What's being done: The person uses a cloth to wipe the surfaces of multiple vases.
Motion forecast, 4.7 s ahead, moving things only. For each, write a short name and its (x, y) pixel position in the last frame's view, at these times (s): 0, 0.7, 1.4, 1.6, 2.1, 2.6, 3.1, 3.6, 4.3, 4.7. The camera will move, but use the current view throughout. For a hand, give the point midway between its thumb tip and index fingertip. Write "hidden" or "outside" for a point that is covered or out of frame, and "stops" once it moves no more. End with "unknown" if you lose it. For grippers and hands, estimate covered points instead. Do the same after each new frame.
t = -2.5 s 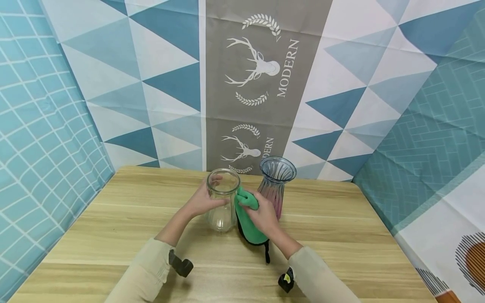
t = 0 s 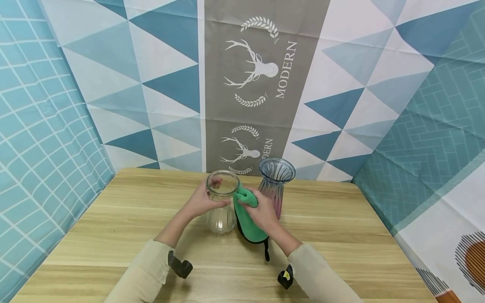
green cleaning cloth with black trim: (249, 215) (251, 223) (249, 215) (249, 217) (251, 223) (252, 226) (250, 217) (248, 219) (251, 223) (250, 216)
right hand: (236, 197) (236, 204) (237, 196) (236, 197) (236, 204) (236, 207) (238, 198) (236, 199) (237, 204) (238, 196)

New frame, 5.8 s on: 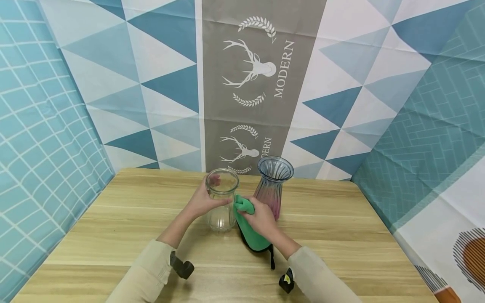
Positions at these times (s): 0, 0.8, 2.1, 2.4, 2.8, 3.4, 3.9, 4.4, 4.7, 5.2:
green cleaning cloth with black trim: (251, 225) (249, 215) (249, 221) (248, 216) (246, 215) (247, 220) (250, 226) (250, 224) (249, 217) (247, 218)
right hand: (235, 206) (237, 196) (236, 203) (237, 197) (236, 196) (234, 202) (235, 207) (235, 205) (236, 198) (234, 199)

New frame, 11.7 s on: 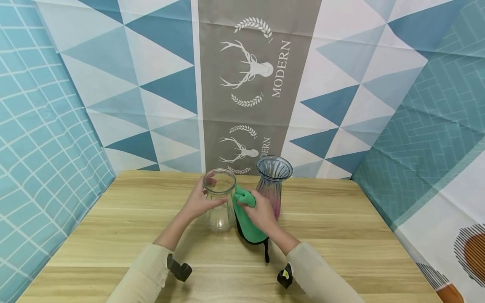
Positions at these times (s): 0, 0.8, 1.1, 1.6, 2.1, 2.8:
green cleaning cloth with black trim: (249, 216) (248, 218) (249, 222) (252, 225) (258, 222) (274, 221)
left hand: (216, 187) (215, 188) (216, 188) (215, 187) (208, 191) (204, 209)
right hand: (236, 198) (233, 199) (233, 204) (235, 207) (242, 202) (259, 200)

